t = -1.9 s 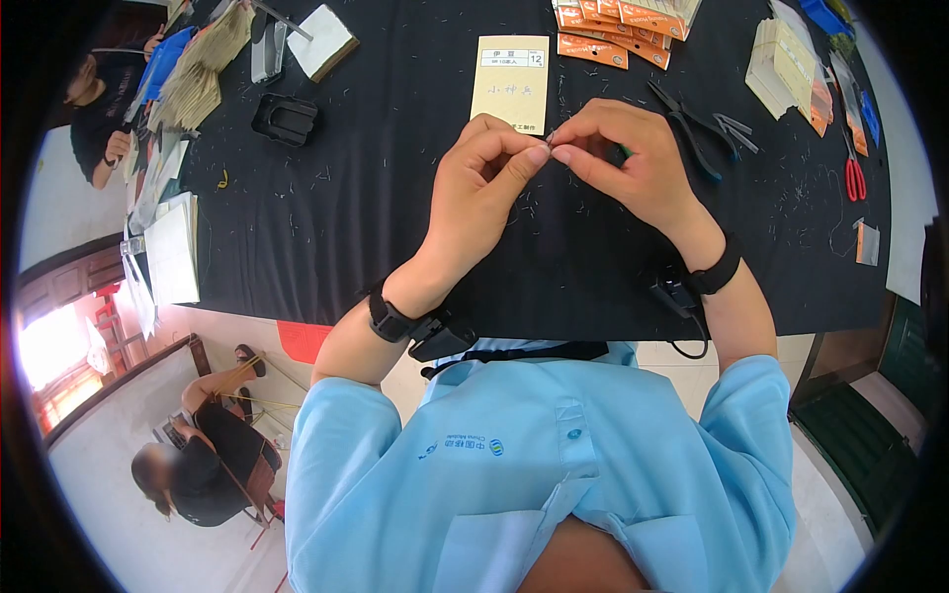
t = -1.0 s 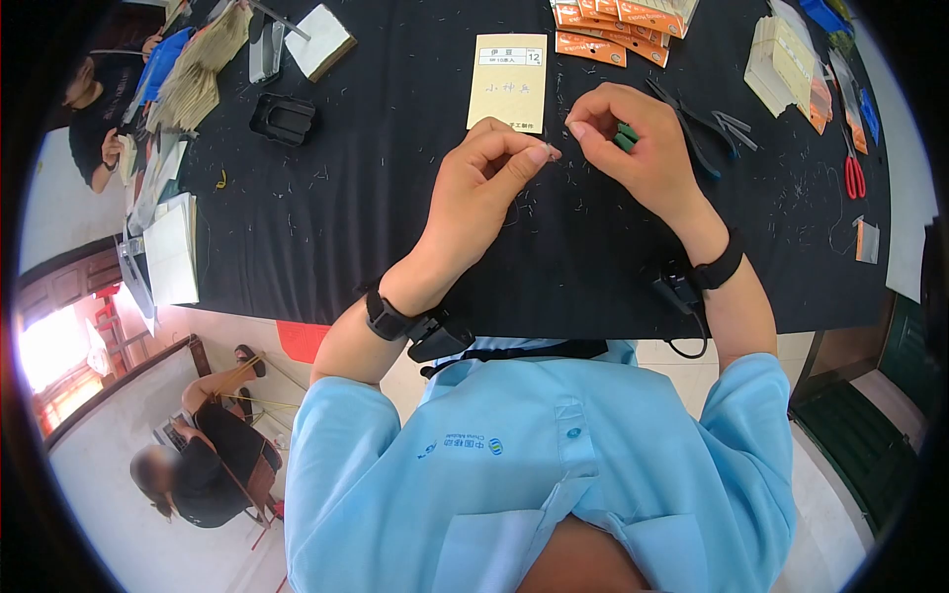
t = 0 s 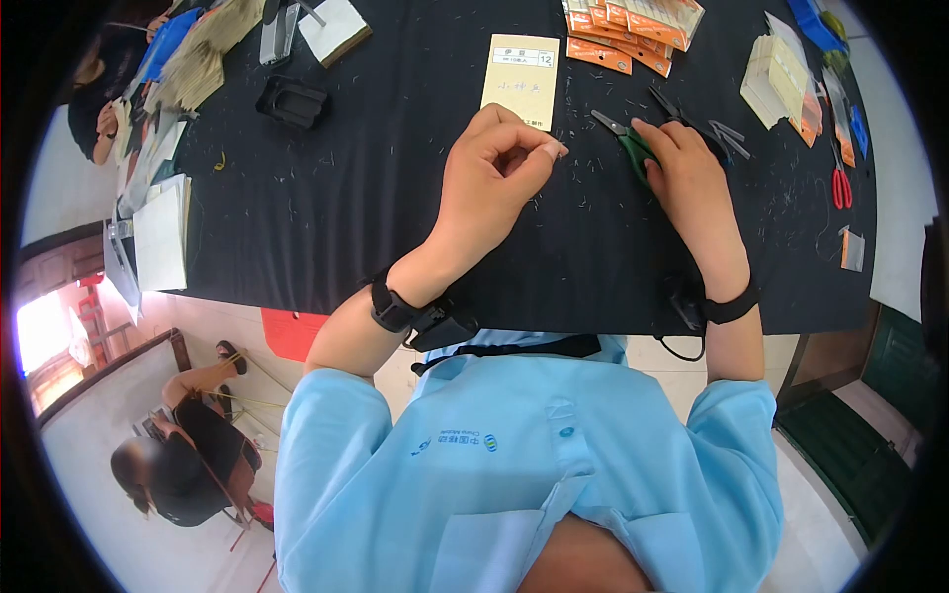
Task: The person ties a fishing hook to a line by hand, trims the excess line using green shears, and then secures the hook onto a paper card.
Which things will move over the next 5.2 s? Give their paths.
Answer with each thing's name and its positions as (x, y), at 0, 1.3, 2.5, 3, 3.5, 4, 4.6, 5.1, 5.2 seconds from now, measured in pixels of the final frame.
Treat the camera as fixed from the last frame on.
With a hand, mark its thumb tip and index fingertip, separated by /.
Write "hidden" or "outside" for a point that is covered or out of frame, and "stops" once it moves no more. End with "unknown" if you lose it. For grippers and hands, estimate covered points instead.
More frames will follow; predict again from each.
small fishing hook with line: (560, 148) (538, 120) (549, 129) stops
left hand: (549, 155)/(557, 153) (532, 127)/(548, 134) (537, 137)/(553, 143) (544, 136)/(558, 145) (542, 135)/(557, 142) (545, 137)/(558, 143) (541, 133)/(552, 138) (547, 142)/(546, 143) (547, 144)/(546, 145)
right hand: (654, 159)/(643, 133) (654, 169)/(663, 160) (570, 125)/(571, 119) (573, 123)/(573, 118) (573, 125)/(574, 119) (572, 127)/(573, 120) (568, 139)/(568, 125) (571, 146)/(571, 133) (572, 147)/(571, 134)

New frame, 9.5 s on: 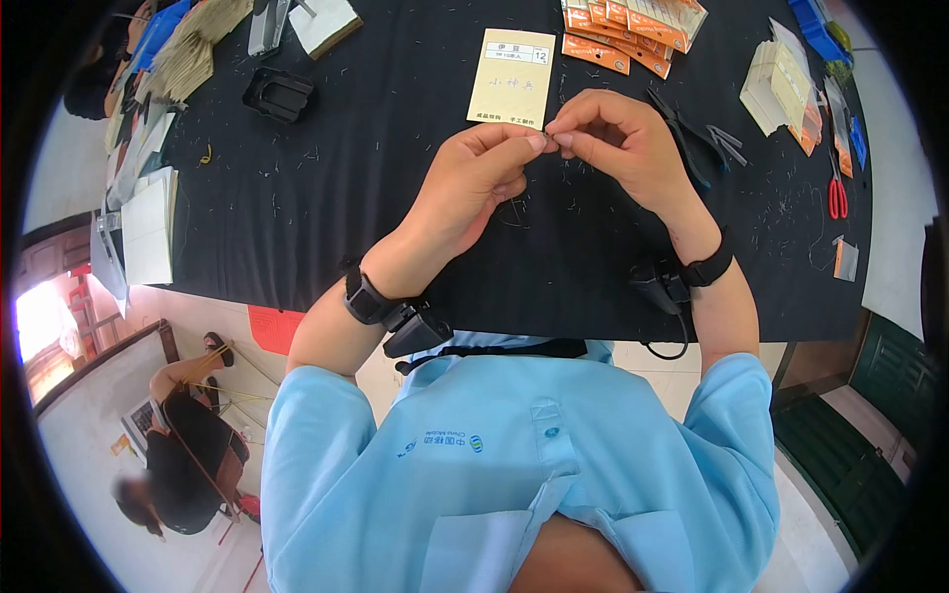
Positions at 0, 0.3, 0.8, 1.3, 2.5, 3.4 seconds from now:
right hand: (565, 139)/(555, 133) (563, 138)/(557, 133) (566, 138)/(559, 125) (571, 140)/(565, 127) (570, 143)/(574, 128) unknown

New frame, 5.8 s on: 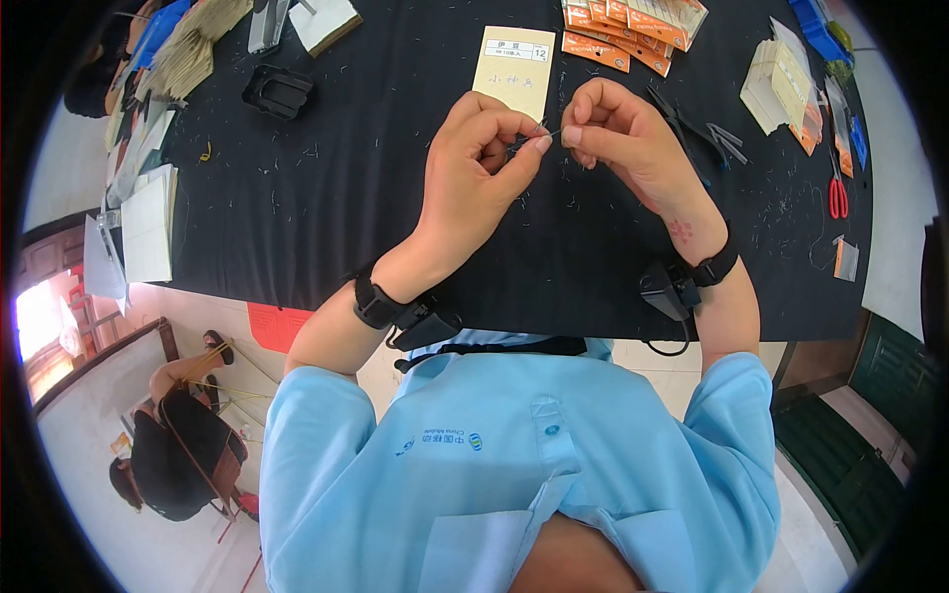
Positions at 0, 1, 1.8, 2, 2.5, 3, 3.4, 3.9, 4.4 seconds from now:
small fishing hook with line: (546, 133) (547, 134) (547, 134) (547, 133) (544, 127) (544, 124) (541, 118) stops

